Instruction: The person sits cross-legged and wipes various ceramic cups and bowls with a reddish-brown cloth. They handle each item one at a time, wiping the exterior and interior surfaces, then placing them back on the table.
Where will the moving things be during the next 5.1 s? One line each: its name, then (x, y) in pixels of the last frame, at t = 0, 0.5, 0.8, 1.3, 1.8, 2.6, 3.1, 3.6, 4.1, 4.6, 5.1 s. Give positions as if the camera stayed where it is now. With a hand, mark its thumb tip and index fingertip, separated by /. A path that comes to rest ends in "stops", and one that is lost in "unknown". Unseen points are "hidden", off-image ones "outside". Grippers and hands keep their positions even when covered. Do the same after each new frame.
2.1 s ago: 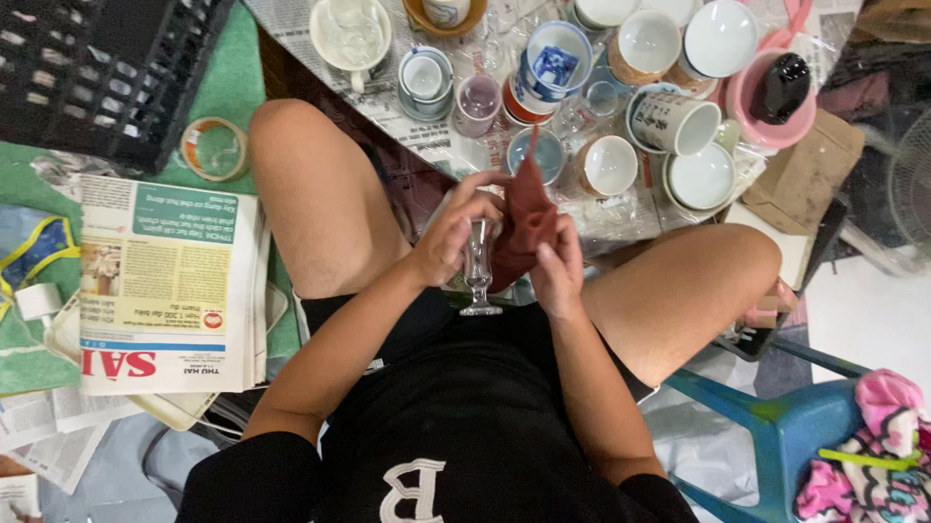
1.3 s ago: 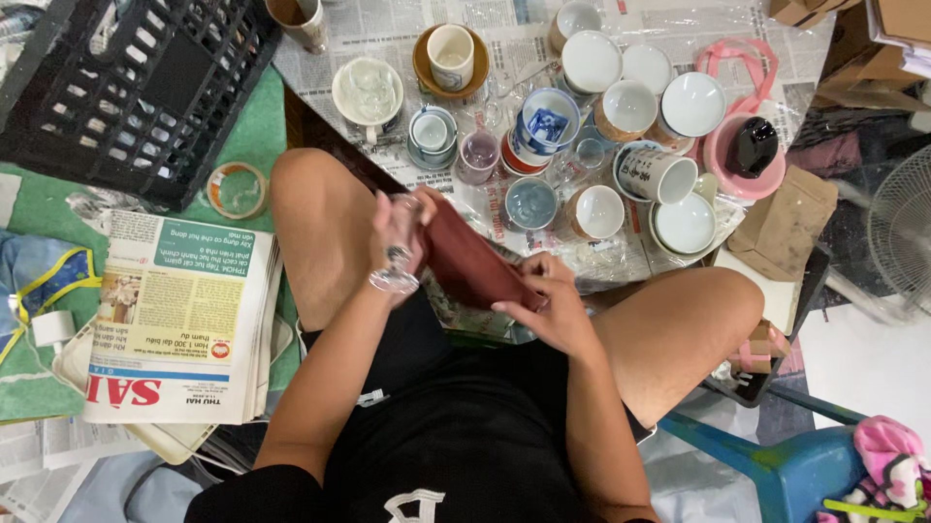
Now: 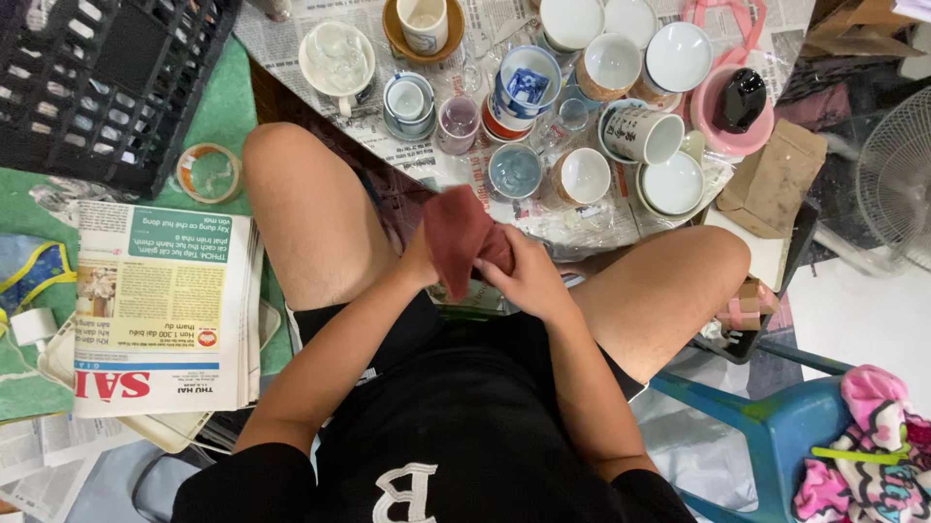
reddish-brown cloth: (463, 240) (477, 257) (479, 228) (488, 265) (495, 234) (492, 271) (498, 254) (485, 248) (498, 243) (491, 241) (492, 232)
left hand: (492, 239)/(494, 221) (490, 252)/(493, 234) (497, 238)/(509, 205) (493, 273)/(504, 248) (481, 239)/(476, 233) (495, 302)/(510, 270) (490, 262)/(497, 215) (488, 254)/(509, 235) (495, 257)/(499, 214) (482, 252)/(488, 228) (489, 243)/(493, 206)
right hand: (481, 267)/(490, 235) (491, 280)/(488, 246) (503, 247)/(511, 222) (516, 273)/(512, 241) (528, 263)/(531, 229) (532, 276)/(516, 244) (531, 265)/(526, 229) (530, 277)/(523, 242) (531, 257)/(526, 223) stops

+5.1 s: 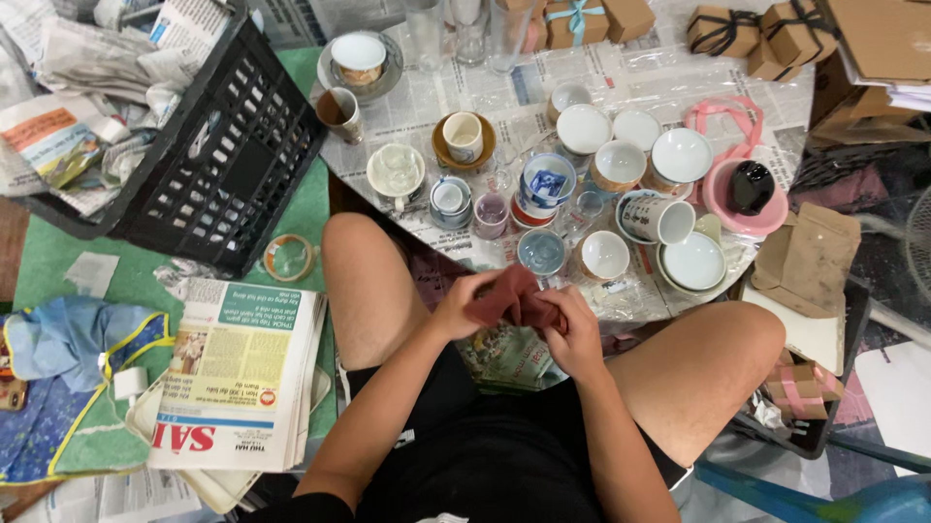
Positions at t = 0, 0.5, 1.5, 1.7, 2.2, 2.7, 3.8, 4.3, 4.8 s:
reddish-brown cloth: (514, 299) (515, 320) (509, 309) (522, 311) (533, 321) (530, 368) (470, 318) (458, 323) (472, 327)
small clear stemmed glass: hidden hidden (510, 305) (495, 299) (492, 298) (512, 320) (314, 59) (337, 75) (339, 86)
left hand: (511, 308)/(515, 276) (499, 320)/(504, 305) (524, 323)/(512, 292) (516, 300)/(496, 300) (514, 295)/(501, 309) (523, 342)/(507, 306) (321, 72)/(302, 36) (349, 99)/(332, 71) (353, 109)/(332, 73)
right hand: (551, 326)/(541, 296) (540, 331)/(533, 299) (512, 327)/(519, 304) (511, 328)/(527, 305) (550, 316)/(542, 295) (524, 316)/(513, 305) (491, 270)/(460, 278) (477, 281)/(451, 293) (497, 286)/(467, 294)

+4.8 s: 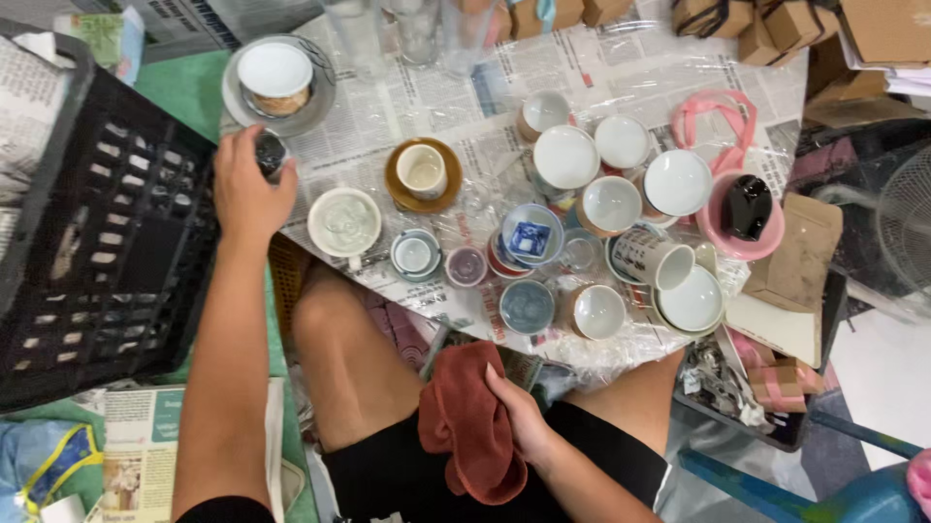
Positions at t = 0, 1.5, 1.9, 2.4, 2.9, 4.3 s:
reddish-brown cloth: (470, 421) (567, 417) (737, 493) (594, 484) (567, 504) (630, 522)
small clear stemmed glass: (269, 151) (277, 179) stops
cream ceramic cup with blue emblem: (422, 171) (369, 323) (528, 419) (542, 489) (522, 516) (533, 449)
left hand: (294, 162)/(257, 121) (324, 342)/(382, 291) (503, 399)/(534, 391) (547, 511)/(548, 470) outside/(524, 486) (556, 417)/(557, 411)
right hand: (495, 369)/(460, 374) (626, 389)/(587, 364) (723, 516)/(737, 446) outside outside/(527, 472) outside/(590, 498)

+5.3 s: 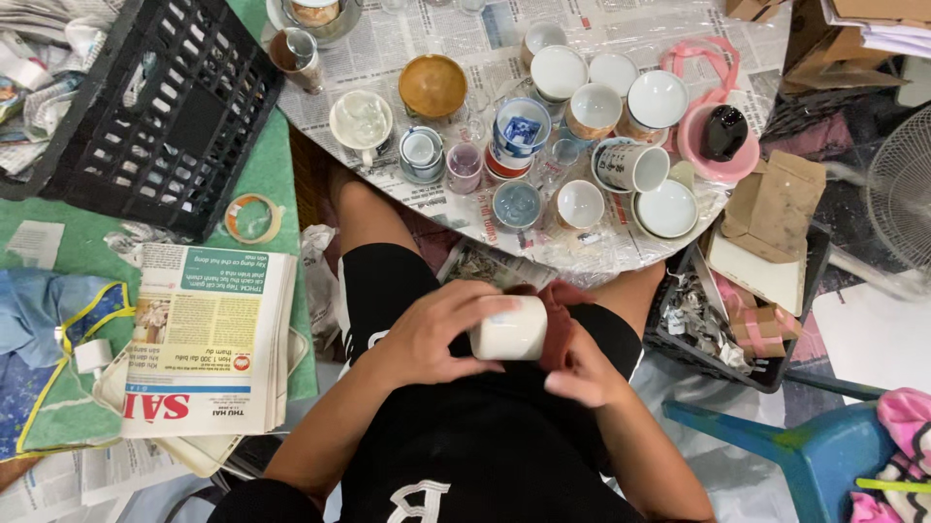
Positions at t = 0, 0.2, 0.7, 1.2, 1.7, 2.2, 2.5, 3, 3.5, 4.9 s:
reddish-brown cloth: (560, 320) (550, 321) (528, 329) (546, 299) (568, 294) (546, 304) (481, 318) (488, 326) (506, 358) (535, 354)
cream ceramic cup with blue emblem: (509, 328) (501, 325) (485, 323) (496, 319) (393, 265) (453, 284) (455, 299) (465, 294) (483, 316) (497, 330)
left hand: (496, 365)/(514, 301) (493, 365)/(509, 295) (471, 325)/(488, 296) (482, 365)/(490, 299) (344, 273)/(401, 244) (405, 278)/(456, 272) (436, 286)/(484, 284) (442, 297)/(474, 273) (472, 312)/(483, 286) (475, 369)/(489, 290)
right hand: (542, 384)/(549, 369) (556, 362)/(521, 310) (489, 399)/(495, 352) (542, 331)/(538, 334) (658, 333)/(642, 296) (660, 296)/(624, 257) (518, 386)/(487, 273) (506, 333)/(513, 293) (490, 378)/(487, 361) (516, 381)/(501, 356)

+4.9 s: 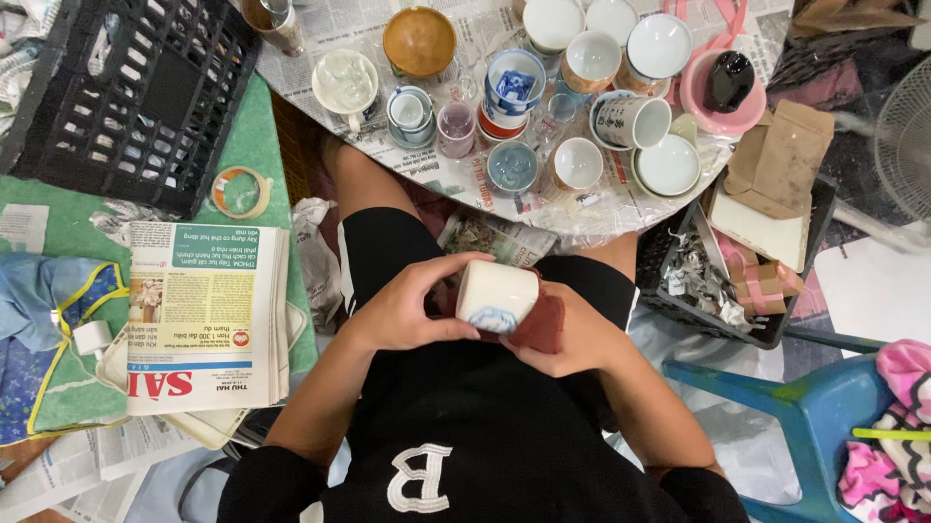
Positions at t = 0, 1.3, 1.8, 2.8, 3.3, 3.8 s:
reddish-brown cloth: (535, 320) (509, 312) (490, 288) (495, 270) (521, 279) (449, 281)
cream ceramic cup with blue emblem: (496, 296) (442, 263) (407, 250) (478, 279) (491, 289) hidden
left hand: (473, 337)/(486, 255) (415, 286)/(455, 234) (380, 269)/(431, 233) (516, 330)/(524, 282) (491, 332)/(488, 251) (477, 323)/(478, 261)
right hand: (517, 347)/(501, 322) (545, 256)/(539, 247) (479, 263)/(476, 250) (516, 318)/(524, 240) (539, 311)/(537, 242) (459, 337)/(476, 310)

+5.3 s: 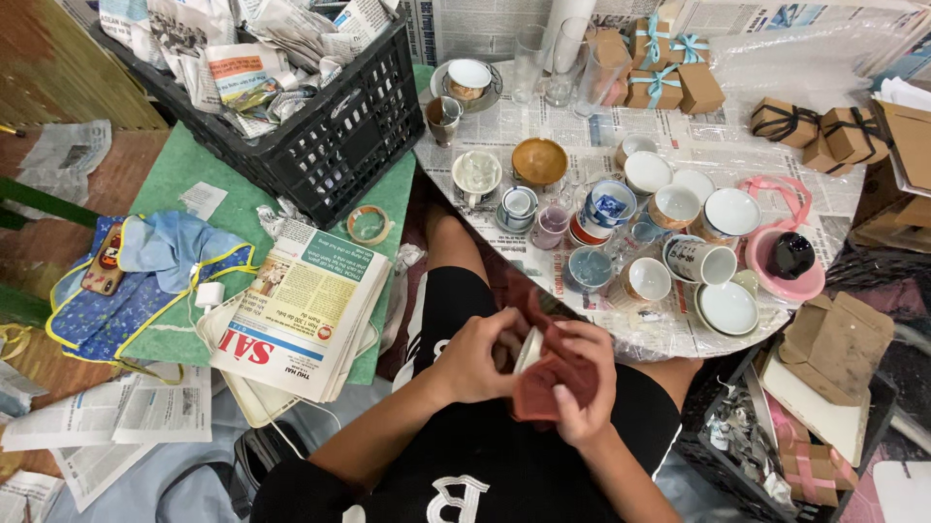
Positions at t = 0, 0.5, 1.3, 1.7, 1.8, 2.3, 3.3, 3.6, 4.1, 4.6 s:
reddish-brown cloth: (553, 370) (541, 361) (560, 363) (563, 359) (565, 360) (569, 362) (496, 336) (514, 336) (532, 342) (517, 352)
cream ceramic cup with blue emblem: (532, 350) (527, 350) (539, 353) (537, 354) (538, 353) (547, 343) (481, 334) (490, 337) (506, 328) (497, 336)
left hand: (538, 382)/(530, 341) (527, 367)/(525, 338) (536, 394)/(536, 321) (527, 371)/(541, 323) (531, 368)/(547, 325) (537, 352)/(533, 315) (480, 361)/(474, 310) (489, 371)/(479, 300) (495, 352)/(502, 313) (497, 355)/(499, 315)
right hand: (552, 386)/(567, 341) (536, 381)/(560, 341) (580, 363)/(569, 321) (585, 346)/(565, 317) (588, 344)/(563, 315) (586, 368)/(589, 317) (507, 366)/(511, 305) (530, 354)/(523, 307) (552, 329)/(536, 302) (513, 388)/(530, 324)

